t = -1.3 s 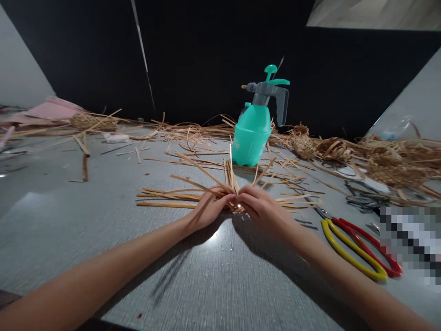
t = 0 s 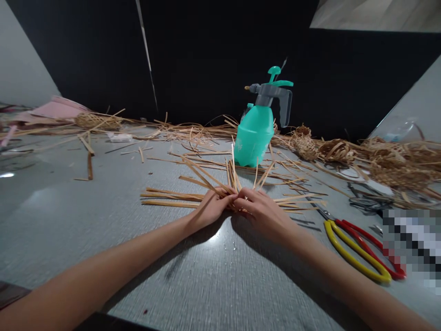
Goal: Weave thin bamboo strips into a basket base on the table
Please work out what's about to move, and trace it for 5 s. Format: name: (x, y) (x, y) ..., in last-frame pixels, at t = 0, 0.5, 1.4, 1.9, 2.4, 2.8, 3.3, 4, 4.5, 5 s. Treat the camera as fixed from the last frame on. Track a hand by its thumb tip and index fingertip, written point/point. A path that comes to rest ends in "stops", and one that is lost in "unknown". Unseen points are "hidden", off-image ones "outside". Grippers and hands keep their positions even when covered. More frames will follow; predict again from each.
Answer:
woven bamboo strip basket base: (238, 203) (235, 203) (239, 203) (239, 184) (243, 171) (244, 172) (246, 172) (249, 171) (245, 173) (242, 202)
left hand: (241, 196)/(241, 202) (237, 195)/(238, 202) (240, 195)/(239, 198) (230, 173)/(228, 176) unknown
right hand: (239, 209)/(233, 211) (237, 213)/(230, 213) (251, 203)/(249, 205) (236, 205)/(248, 197) (250, 188)/(262, 164) (252, 192)/(257, 168) (256, 188)/(261, 169) (257, 187)/(260, 170) (251, 190)/(256, 175) (262, 192)/(257, 193)

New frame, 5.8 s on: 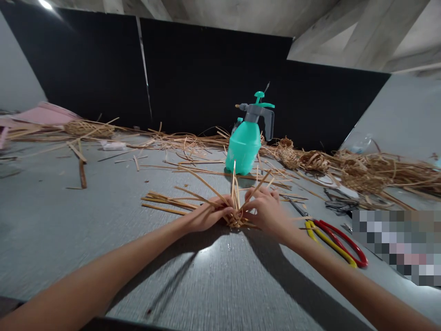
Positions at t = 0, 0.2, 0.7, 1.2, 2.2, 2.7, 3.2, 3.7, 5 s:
left hand: (237, 211)/(237, 218) (236, 210)/(235, 216) (235, 210)/(234, 214) (236, 209)/(233, 213) (238, 212)/(232, 217) (239, 210)/(231, 214) (244, 222)/(240, 222) (248, 223)/(240, 224) (244, 220)/(238, 222)
right hand: (241, 212)/(240, 216) (241, 212)/(239, 216) (244, 222)/(238, 220) (242, 223)/(239, 221) (244, 219)/(236, 220) (239, 221)/(239, 219) (240, 222)/(242, 221) (241, 216)/(241, 219) (251, 223)/(243, 225)

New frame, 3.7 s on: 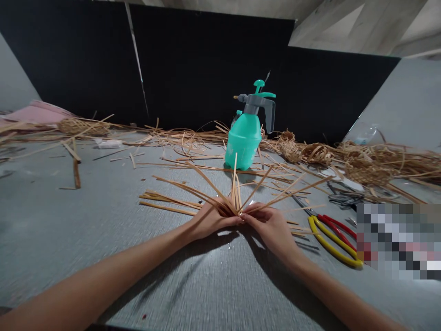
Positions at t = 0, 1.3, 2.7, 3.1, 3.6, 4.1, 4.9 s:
right hand: (241, 214)/(241, 217) (251, 221)/(243, 222) (248, 231)/(242, 230) (248, 230)/(238, 230) (248, 229)/(241, 233) (245, 215)/(242, 222) (240, 211)/(236, 219)

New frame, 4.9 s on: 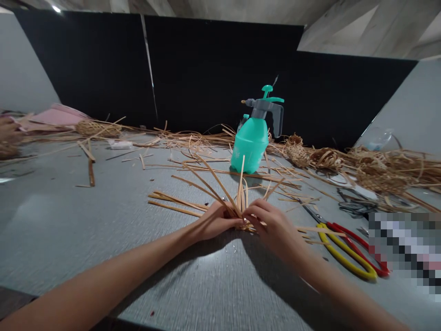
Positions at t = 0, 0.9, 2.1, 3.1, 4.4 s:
left hand: (247, 224)/(245, 228) (238, 220)/(236, 229) (239, 228)/(238, 219) (238, 214)/(237, 222) (237, 214)/(234, 218)
right hand: (247, 214)/(242, 222) (233, 227)/(236, 234) (240, 220)/(232, 220) (239, 219)/(235, 222) (321, 173)/(318, 182)

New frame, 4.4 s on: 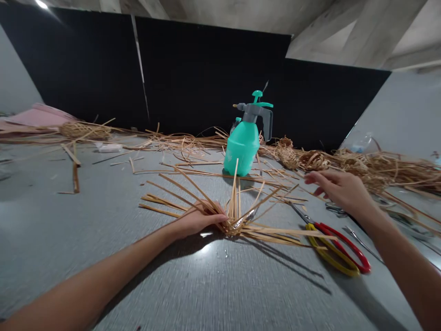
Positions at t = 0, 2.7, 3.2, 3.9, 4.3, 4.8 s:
long metal clip: hidden (280, 239) (238, 253) (265, 234) (251, 236) (238, 232)
left hand: (230, 219)/(226, 223) (232, 216)/(232, 222) (232, 216)/(230, 223) (230, 217)/(236, 216) (230, 217)/(236, 220) (230, 219)/(240, 225)
right hand: (309, 177)/(306, 185) (287, 236)/(280, 235) (250, 250)/(248, 247) (280, 237)/(276, 238) (265, 233)/(263, 235) (247, 226)/(244, 230)

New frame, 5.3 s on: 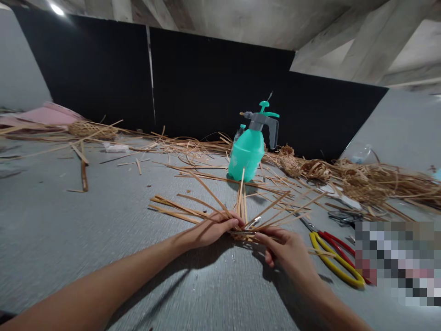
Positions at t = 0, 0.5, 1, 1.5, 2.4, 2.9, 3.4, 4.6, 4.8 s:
woven bamboo strip basket base: (241, 234) (241, 235) (255, 239) (243, 236) (292, 233) (261, 224) (260, 225) (258, 222) (257, 221)
long metal clip: (243, 234) (251, 234) (251, 234) (255, 222) (262, 199) (238, 207) stops
left hand: (239, 222)/(246, 230) (243, 236)/(242, 224) (173, 166)/(201, 152) (178, 225)/(194, 209) (265, 313)/(249, 322) (233, 241)/(244, 242) (253, 246)/(246, 244) (245, 238)/(244, 242) (245, 237)/(249, 244)
right hand: (254, 232)/(250, 236) (288, 251)/(283, 248) (327, 229)/(311, 233) (256, 236)/(246, 221) (299, 206)/(292, 208) (295, 195)/(282, 191) (271, 253)/(254, 251) (259, 251)/(260, 258) (261, 234)/(255, 237)

